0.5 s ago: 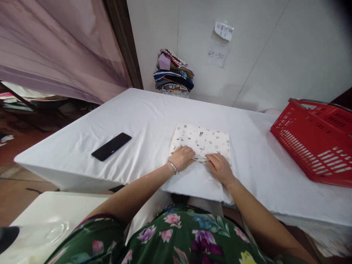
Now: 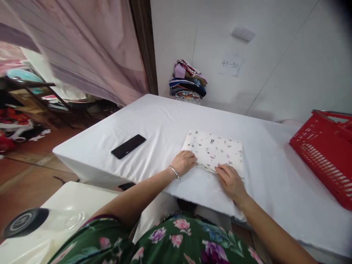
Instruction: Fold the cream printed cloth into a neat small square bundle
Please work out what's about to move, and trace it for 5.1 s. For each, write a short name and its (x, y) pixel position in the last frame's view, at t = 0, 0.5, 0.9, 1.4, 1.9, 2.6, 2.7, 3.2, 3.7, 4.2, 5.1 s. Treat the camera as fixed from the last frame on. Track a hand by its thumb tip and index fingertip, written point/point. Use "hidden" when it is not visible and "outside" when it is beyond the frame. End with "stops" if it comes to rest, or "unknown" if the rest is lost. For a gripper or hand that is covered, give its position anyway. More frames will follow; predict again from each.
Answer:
cream printed cloth: (213, 153) (213, 153) (212, 154) (212, 155) (212, 154) (203, 147) (203, 148) (204, 148) (205, 149) (203, 147) (202, 145)
left hand: (196, 164)/(197, 161) (202, 155)/(199, 144) (202, 152)/(198, 144) (195, 145)/(190, 140) (193, 142)/(189, 146) unknown
right hand: (220, 176)/(214, 169) (221, 156)/(221, 150) (221, 154)/(223, 147) (225, 150)/(226, 144) (234, 159)/(241, 153) (223, 153)/(229, 146) (223, 152)/(228, 145) (178, 154)/(179, 143) (185, 147)/(185, 142) (179, 155)/(177, 147) (232, 153)/(230, 156)

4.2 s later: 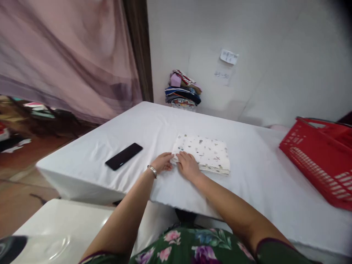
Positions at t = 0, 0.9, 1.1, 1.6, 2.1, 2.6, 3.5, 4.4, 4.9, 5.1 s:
left hand: (174, 155)/(174, 155) (192, 154)/(189, 146) (191, 154)/(189, 146) (190, 154)/(189, 146) (191, 154)/(188, 146) (198, 154)/(196, 147) (225, 167)/(224, 167) (224, 168)/(224, 168) (227, 167)/(223, 168) (221, 162)/(217, 155)
right hand: (179, 163)/(177, 155) (230, 159)/(229, 162) (226, 154)/(227, 160) (228, 161)/(229, 164) (228, 164)/(230, 166) (228, 165)/(230, 167) (228, 164)/(230, 165) (230, 169)/(232, 170) (228, 166)/(232, 170) (227, 165)/(231, 169)

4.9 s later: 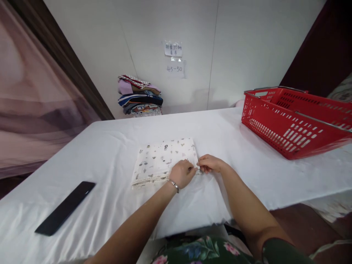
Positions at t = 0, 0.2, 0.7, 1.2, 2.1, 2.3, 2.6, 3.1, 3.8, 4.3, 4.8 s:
left hand: (194, 168)/(192, 169) (188, 164)/(185, 157) (188, 165)/(184, 155) (188, 165)/(184, 156) (159, 149)/(153, 145) stops
right hand: (197, 166)/(201, 168) (196, 164)/(201, 167) (192, 146)/(195, 152) (189, 142)/(194, 145) (188, 144)/(193, 147) (188, 143)/(193, 147) (188, 142)/(193, 145) (188, 139)/(193, 142) (193, 151)/(198, 159) (196, 164)/(200, 164) (197, 161)/(201, 168)

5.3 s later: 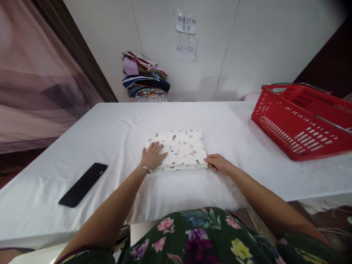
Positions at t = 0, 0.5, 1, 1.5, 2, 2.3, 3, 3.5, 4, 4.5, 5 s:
cream printed cloth: (177, 150) (176, 150) (176, 150) (176, 150) (175, 151) (176, 151) (175, 152) (177, 153) (180, 154) (182, 150) (186, 139)
left hand: (166, 153)/(163, 145) (170, 162)/(170, 157) (171, 164)/(172, 162) (170, 163)/(172, 163) (171, 165)/(171, 165) (170, 168)/(171, 167) (160, 166)/(159, 157) (156, 161)/(154, 153) (154, 145)/(151, 147) (157, 145)/(154, 146) (167, 140)/(169, 142)
right hand: (204, 160)/(210, 163) (209, 161)/(207, 160) (209, 164)/(204, 162) (213, 164)/(207, 164) (204, 165)/(201, 163) (192, 174)/(186, 162) (186, 163)/(182, 151) (190, 150)/(190, 141) (199, 143)/(206, 135) (199, 138)/(205, 128) (194, 132)/(193, 126)

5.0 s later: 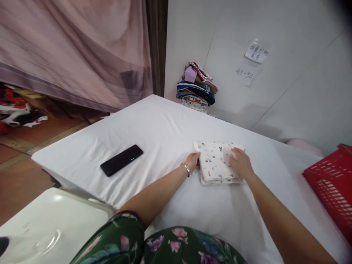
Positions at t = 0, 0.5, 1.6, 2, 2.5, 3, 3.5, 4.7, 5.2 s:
cream printed cloth: (220, 161) (224, 162) (224, 163) (223, 163) (217, 171) (210, 170) (209, 170) (215, 176) (198, 179)
left hand: (202, 153)/(202, 155) (206, 169)/(206, 167) (204, 174)/(203, 168) (200, 161)/(196, 157) (196, 149)/(190, 143) (190, 152)/(186, 144) (190, 152)/(186, 145) (195, 166)/(194, 164) (181, 153)/(179, 152)
right hand: (231, 157)/(230, 151) (213, 166)/(213, 158) (200, 187)/(205, 170) (206, 184)/(205, 169) (195, 192)/(196, 175) (222, 161)/(224, 153) (227, 161)/(229, 154) (242, 172)/(236, 176) (231, 199)/(234, 204)

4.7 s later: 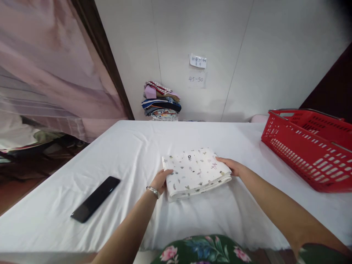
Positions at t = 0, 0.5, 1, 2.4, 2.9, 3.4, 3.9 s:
cream printed cloth: (195, 172) (181, 182) (182, 183) (198, 175) (199, 174) (199, 175) (199, 180)
left hand: (174, 172)/(173, 170) (159, 166)/(158, 165) (147, 175)/(147, 178) (175, 163)/(166, 163) (176, 164)/(165, 161) (180, 166)/(175, 168) (186, 162)/(181, 164)
right hand: (215, 160)/(212, 165) (212, 186)/(216, 189) (191, 160)/(191, 155) (207, 161)/(208, 162) (208, 162)/(209, 162) (208, 163)/(208, 161) (203, 166)/(203, 163)

